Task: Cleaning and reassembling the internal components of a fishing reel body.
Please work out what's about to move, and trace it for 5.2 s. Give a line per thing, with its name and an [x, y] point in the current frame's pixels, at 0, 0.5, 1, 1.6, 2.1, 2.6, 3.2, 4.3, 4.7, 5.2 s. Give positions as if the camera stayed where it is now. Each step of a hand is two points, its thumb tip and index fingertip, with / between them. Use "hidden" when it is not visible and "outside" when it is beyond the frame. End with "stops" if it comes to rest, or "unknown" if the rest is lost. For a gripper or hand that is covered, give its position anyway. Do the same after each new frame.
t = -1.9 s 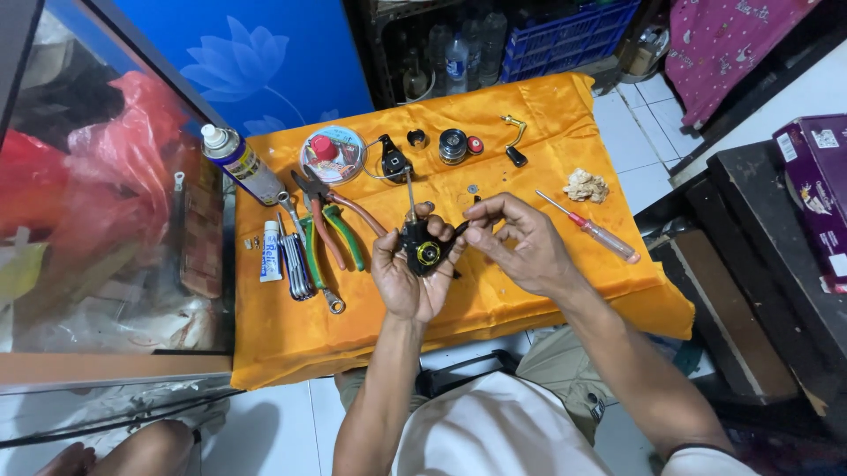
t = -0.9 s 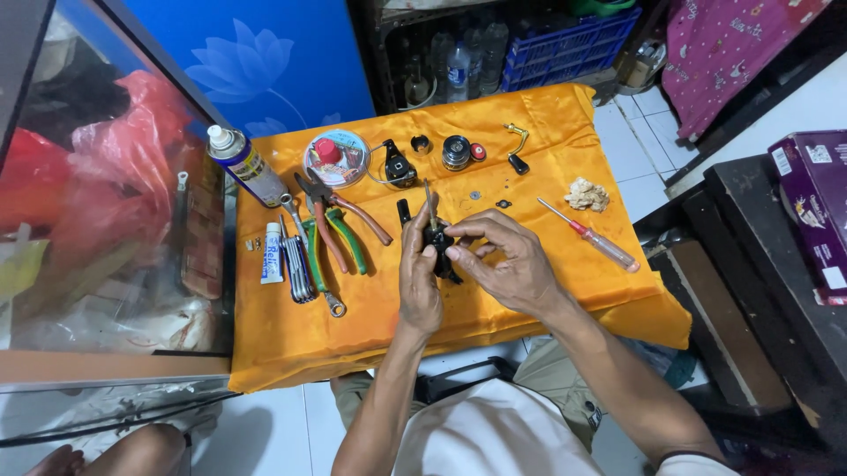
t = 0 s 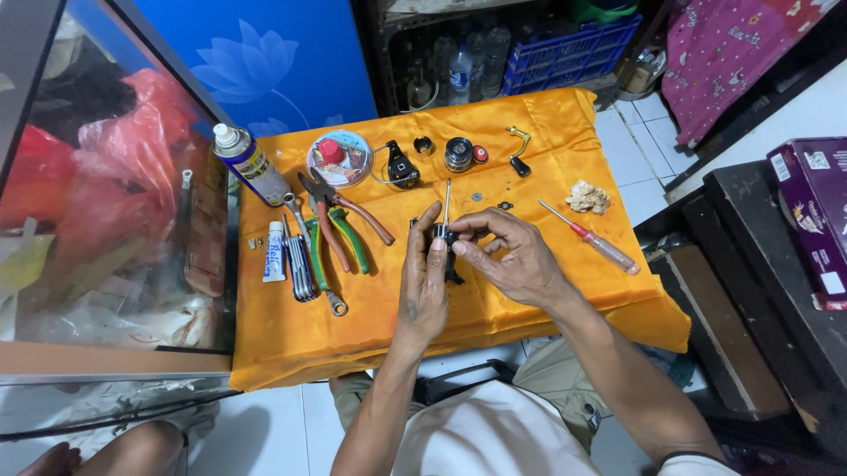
black fishing reel body: [443, 243] [447, 248] [444, 255] [435, 259] [435, 261] [436, 259] [435, 256] [443, 247] stops
left hand: [436, 243]/[436, 205] [436, 245]/[442, 210] [430, 249]/[449, 219] [419, 253]/[441, 231] [416, 250]/[445, 220] [417, 250]/[442, 217] [423, 256]/[432, 221] [443, 250]/[448, 217] stops
right hand: [456, 245]/[452, 224] [458, 250]/[457, 229] [451, 258]/[455, 229] [440, 270]/[442, 238] [441, 267]/[443, 237] [445, 258]/[445, 234] [449, 255]/[446, 237] [462, 237]/[448, 234] stops

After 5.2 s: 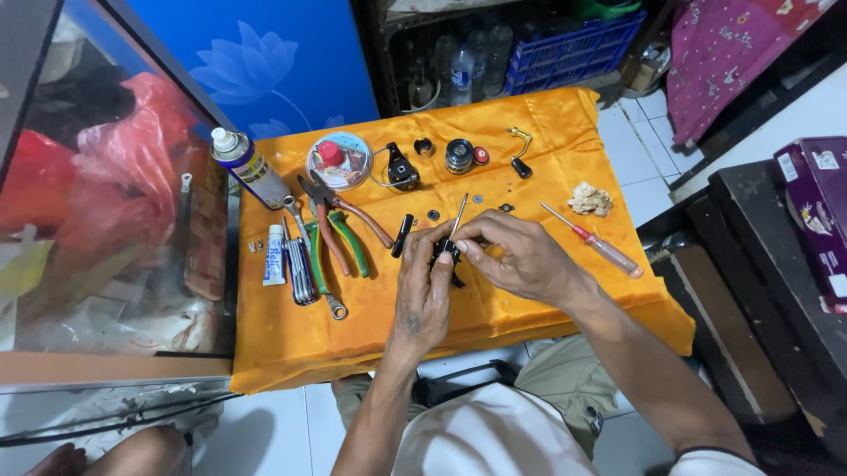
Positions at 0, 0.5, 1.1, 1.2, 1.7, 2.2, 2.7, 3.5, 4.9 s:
black fishing reel body: [443, 253] [443, 254] [435, 263] stops
left hand: [442, 254]/[452, 221] [438, 259]/[452, 225] [423, 255]/[441, 223] [423, 257]/[440, 224] [423, 263]/[436, 231] [437, 267]/[443, 233] [441, 266]/[444, 233] [440, 265]/[445, 233] [441, 262]/[452, 242]
right hand: [460, 244]/[451, 241] [460, 246]/[452, 244] [457, 252]/[448, 244] [454, 254]/[447, 243] [445, 271]/[439, 244] [453, 256]/[436, 251] [454, 252]/[440, 247] [454, 253]/[441, 247] [449, 260]/[446, 257]

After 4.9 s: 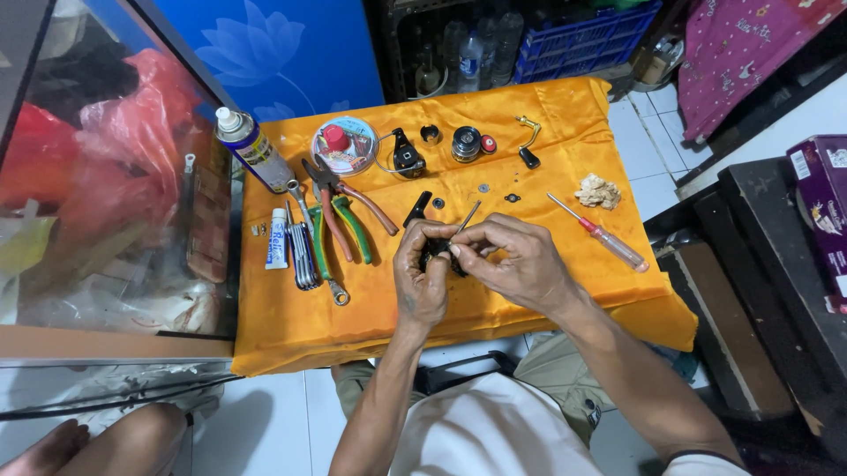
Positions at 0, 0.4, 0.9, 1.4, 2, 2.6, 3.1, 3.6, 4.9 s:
right hand: [455, 249]/[452, 245] [460, 249]/[450, 246] [460, 247]/[452, 242] [461, 245]/[449, 243] [454, 255]/[445, 245] [457, 257]/[460, 231] [458, 256]/[458, 223] [457, 257]/[452, 221] [462, 252]/[469, 215]

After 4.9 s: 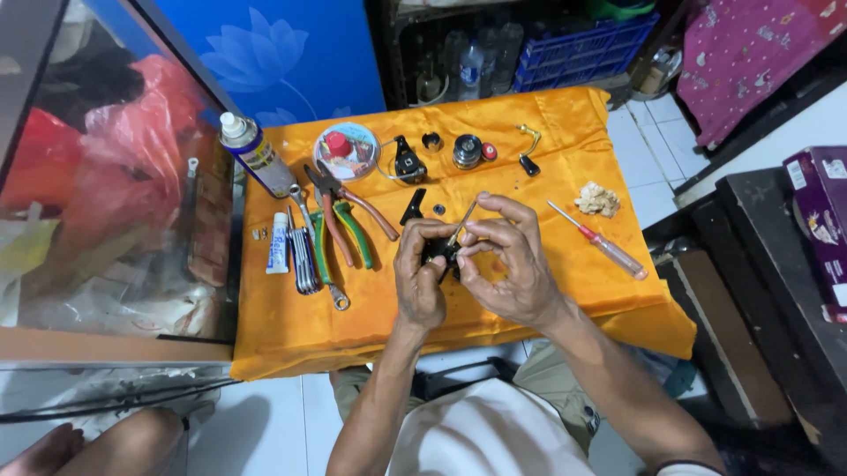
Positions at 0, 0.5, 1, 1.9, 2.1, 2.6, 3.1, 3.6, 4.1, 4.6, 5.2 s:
left hand: [439, 259]/[454, 229] [423, 254]/[439, 224] [427, 252]/[442, 224] [431, 252]/[445, 222] [430, 252]/[446, 224] [427, 253]/[443, 223] [423, 265]/[438, 235] [429, 268]/[442, 237] [432, 272]/[443, 239] stops
right hand: [463, 257]/[469, 220] [456, 262]/[456, 242] [456, 249]/[443, 244] [461, 253]/[457, 246] [461, 252]/[459, 247] [456, 255]/[456, 254] [447, 270]/[448, 263] [447, 267]/[452, 263] [448, 264]/[453, 263] stops

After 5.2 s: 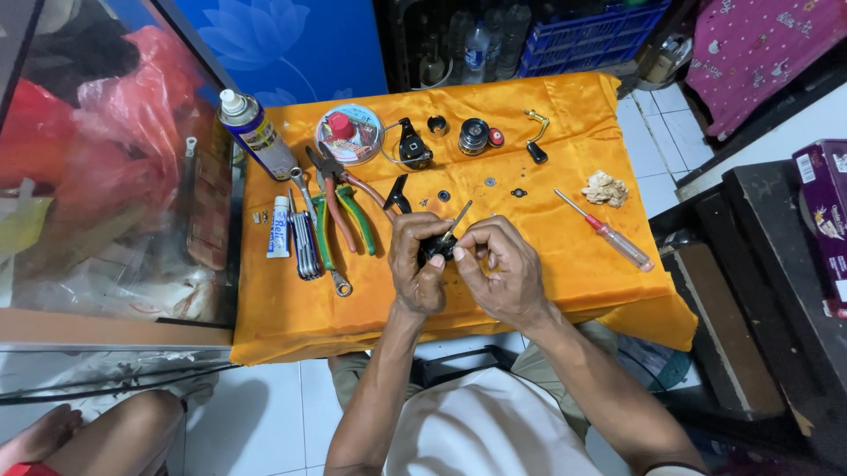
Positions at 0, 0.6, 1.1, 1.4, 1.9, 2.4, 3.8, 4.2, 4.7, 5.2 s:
black fishing reel body: [437, 247] [442, 246] [444, 245] [444, 245] [438, 244] [436, 237] [454, 233] [459, 231] stops
left hand: [438, 258]/[449, 225] [424, 241]/[446, 214] [438, 244]/[453, 211] [437, 243]/[454, 209] [417, 229]/[440, 202] [404, 223]/[439, 197] [427, 219]/[448, 201] [434, 221]/[454, 209] [434, 226]/[459, 216] [429, 216]/[463, 199]
right hand: [459, 247]/[462, 248] [465, 249]/[470, 240] [454, 251]/[447, 231] [460, 249]/[449, 231] [460, 258]/[469, 216] [453, 263]/[467, 224] [469, 258]/[476, 246] [470, 251]/[488, 233] [465, 250]/[463, 242] [478, 247]/[497, 203]

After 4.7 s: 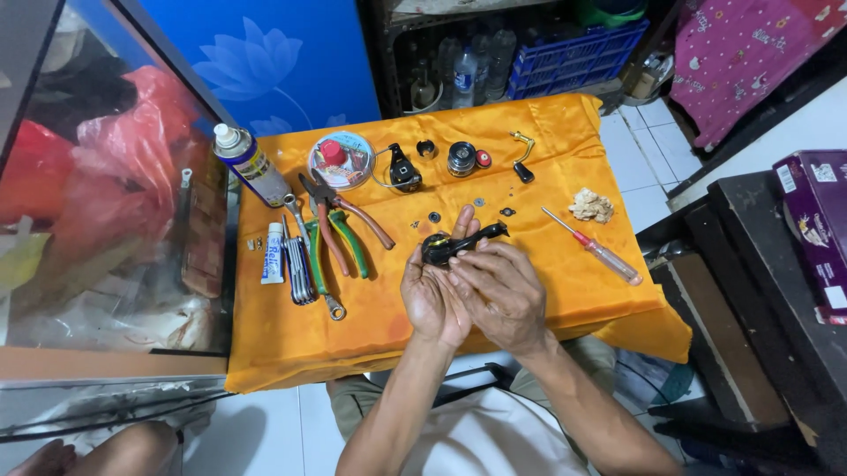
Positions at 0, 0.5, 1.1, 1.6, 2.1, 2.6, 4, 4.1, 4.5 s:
black fishing reel body: [443, 249] [451, 250] [456, 256] [445, 271] [451, 269] [451, 265] [445, 270] stops
left hand: [423, 248]/[446, 238] [417, 239]/[450, 221] [425, 247]/[437, 227] [419, 239]/[430, 239] [436, 237]/[445, 235] [442, 235]/[452, 235] [430, 238]/[439, 236] stops
right hand: [450, 272]/[448, 264] [466, 268]/[482, 224] [475, 273]/[482, 237] [468, 277]/[484, 242] [469, 274]/[467, 255] [457, 284]/[465, 247] [472, 245]/[470, 212] [476, 240]/[473, 213] [472, 246]/[469, 232]

